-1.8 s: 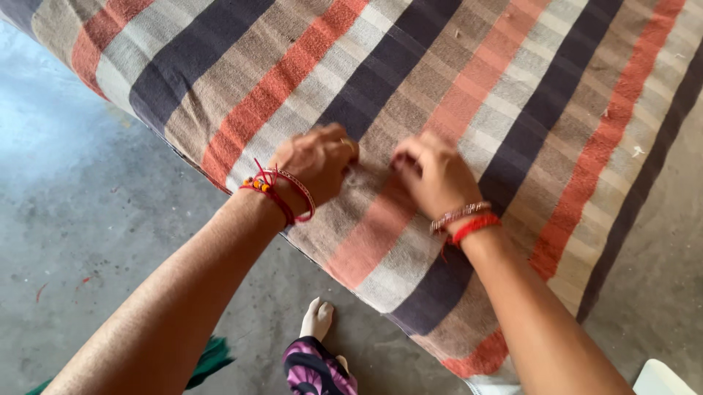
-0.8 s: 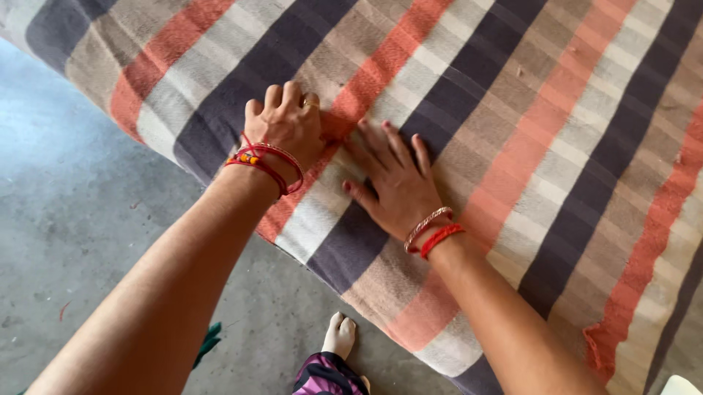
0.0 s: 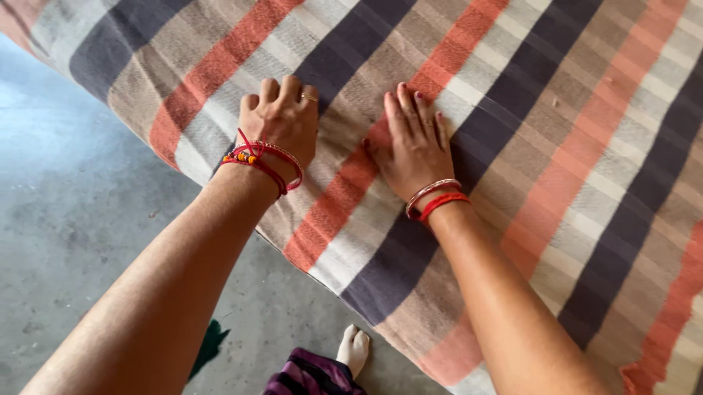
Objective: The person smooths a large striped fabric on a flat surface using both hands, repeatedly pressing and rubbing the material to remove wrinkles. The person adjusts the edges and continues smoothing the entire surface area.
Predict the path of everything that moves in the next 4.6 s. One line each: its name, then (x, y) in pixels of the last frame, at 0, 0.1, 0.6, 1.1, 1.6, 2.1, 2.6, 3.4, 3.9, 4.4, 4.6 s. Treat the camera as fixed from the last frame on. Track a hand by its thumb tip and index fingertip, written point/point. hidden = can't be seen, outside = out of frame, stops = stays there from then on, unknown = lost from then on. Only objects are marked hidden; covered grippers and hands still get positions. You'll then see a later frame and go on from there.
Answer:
large striped bedsheet: (428, 154) (426, 156) (403, 146) (381, 135) (372, 126) (371, 113) (380, 125) (388, 131) (391, 136) (391, 138) (391, 132)
left hand: (302, 122)/(308, 92) (303, 122)/(303, 97) (348, 151)/(336, 138) (279, 93)/(273, 72) (282, 126)/(276, 108) (255, 87)/(255, 74) (269, 135)/(270, 122) (307, 122)/(300, 115) (315, 102)/(293, 81) (287, 135)/(303, 122) (290, 139)/(299, 134)
right hand: (366, 140)/(390, 86) (351, 149)/(365, 98) (362, 138)/(387, 96) (331, 131)/(363, 87) (318, 141)/(342, 86) (315, 128)/(319, 91) (330, 152)/(331, 147) (383, 146)/(385, 140) (336, 148)/(356, 91) (350, 134)/(369, 85) (348, 142)/(376, 90)

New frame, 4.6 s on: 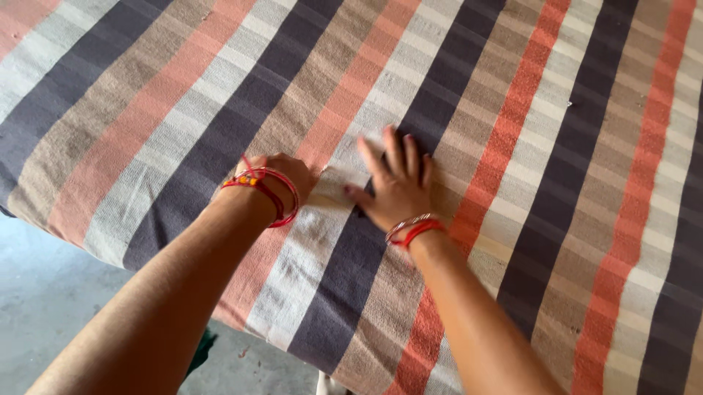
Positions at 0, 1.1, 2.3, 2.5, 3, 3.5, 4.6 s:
large striped bedsheet: (384, 176) (368, 187) (361, 188) (364, 187) (366, 189) (370, 193) (367, 185)
left hand: (293, 196)/(299, 189) (302, 173)/(303, 167) (305, 180)/(292, 148) (310, 170)/(306, 151) (317, 192)/(321, 163) (307, 159)/(289, 135) (287, 185)/(297, 155)
right hand: (347, 191)/(365, 141) (324, 207)/(348, 165) (324, 206)/(343, 162) (342, 185)/(373, 146) (372, 197)/(366, 187) (376, 193)/(387, 177) (348, 194)/(361, 160)

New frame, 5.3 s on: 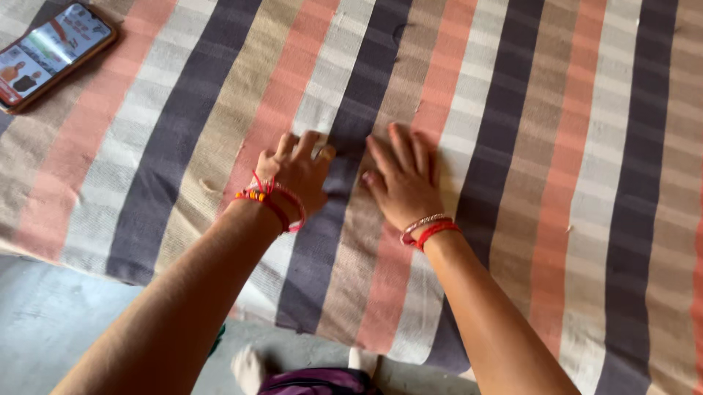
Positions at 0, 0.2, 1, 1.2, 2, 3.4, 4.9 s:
large striped bedsheet: (373, 173) (365, 171) (345, 164) (339, 160) (366, 180) (391, 191) (414, 202)
left hand: (313, 185)/(328, 149) (321, 183)/(331, 148) (328, 184)/(325, 149) (347, 189)/(356, 157) (396, 227)/(394, 178) (448, 221)/(455, 174) (478, 241)/(479, 175)
right hand: (366, 173)/(370, 134) (344, 230)/(344, 187) (333, 207)/(350, 170) (347, 209)/(353, 183) (445, 229)/(446, 219) (461, 228)/(491, 206) (495, 247)/(498, 247)

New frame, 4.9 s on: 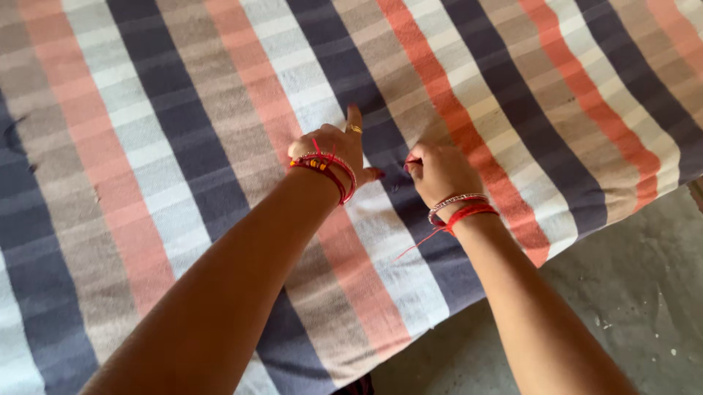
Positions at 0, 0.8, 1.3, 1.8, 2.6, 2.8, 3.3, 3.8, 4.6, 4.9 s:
large striped bedsheet: (308, 176) (321, 177) (312, 187) (334, 183) (352, 174) (352, 170) (351, 169) (354, 174) (350, 162) (365, 161)
left hand: (385, 180)/(349, 108) (388, 232)/(371, 159) (389, 223)/(373, 162) (425, 221)/(403, 159) (461, 227)/(433, 160) (468, 244)/(441, 179) (479, 259)/(446, 186) (491, 192)/(477, 132) (485, 175)/(469, 144) (483, 152)/(486, 111)
right hand: (408, 164)/(411, 162) (407, 201)/(415, 197) (443, 190)/(464, 164) (464, 190)/(466, 187) (482, 190)/(489, 159) (480, 195)/(479, 186) (504, 199)/(501, 191) (511, 168)/(531, 136) (539, 165)/(608, 134) (490, 153)/(498, 118)

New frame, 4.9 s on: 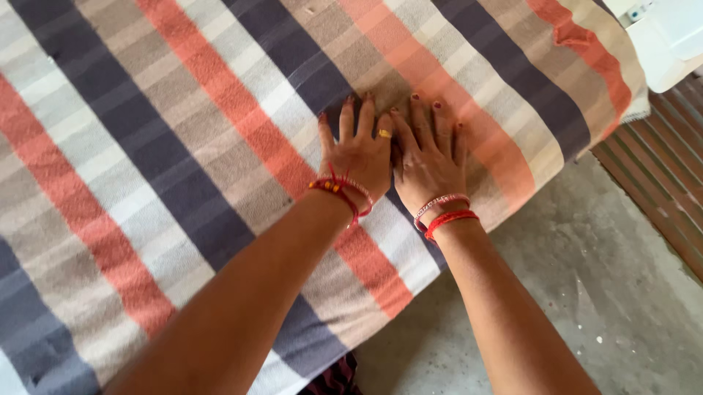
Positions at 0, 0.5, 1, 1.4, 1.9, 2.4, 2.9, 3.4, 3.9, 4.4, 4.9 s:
large striped bedsheet: (264, 165) (282, 166) (282, 161) (286, 165) (246, 156) (204, 164) (174, 161) (178, 151) (169, 150) (145, 164) (133, 169)
left hand: (386, 150)/(385, 107) (409, 165)/(377, 103) (397, 123)/(377, 81) (351, 127)/(303, 81) (280, 147)/(252, 100) (160, 185)/(144, 146) (112, 182)/(96, 154) (136, 196)/(106, 163) (151, 187)/(142, 168) (104, 183)/(72, 150) (122, 180)/(42, 121)
right hand: (394, 150)/(400, 113) (406, 135)/(420, 85) (394, 117)/(420, 73) (435, 91)/(487, 44) (363, 70)/(418, 26) (257, 197)/(238, 164) (188, 221)/(150, 179) (172, 199)/(155, 145) (194, 181)/(200, 180) (181, 208)/(144, 153) (166, 182)/(138, 93)

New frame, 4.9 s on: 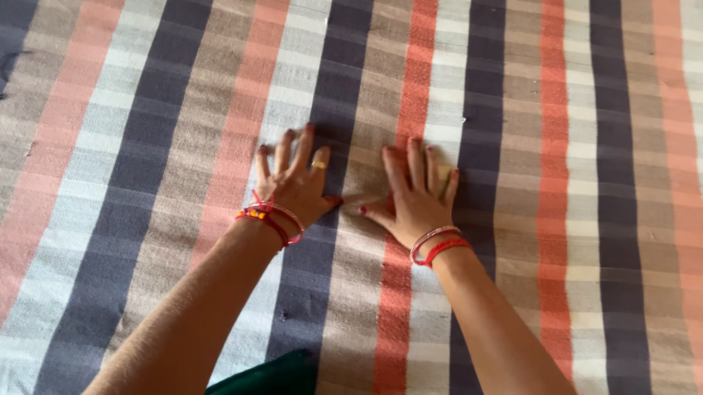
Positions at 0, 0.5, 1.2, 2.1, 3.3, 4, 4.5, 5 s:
large striped bedsheet: (351, 197) (347, 197) (330, 197) (345, 183) (366, 190) (332, 185) (362, 190) (370, 190)
left hand: (345, 202)/(325, 145) (330, 193)/(318, 131) (330, 214)/(318, 173) (312, 232)/(291, 196) (350, 214)/(346, 206) (333, 219)/(327, 197) (347, 155)/(337, 134) (372, 188)/(370, 160)
right hand: (363, 216)/(386, 151) (370, 172)/(401, 117) (349, 227)/(348, 179) (329, 251)/(341, 219) (362, 257)/(361, 191) (347, 234)/(359, 167) (408, 185)/(439, 138) (440, 186)/(437, 179)

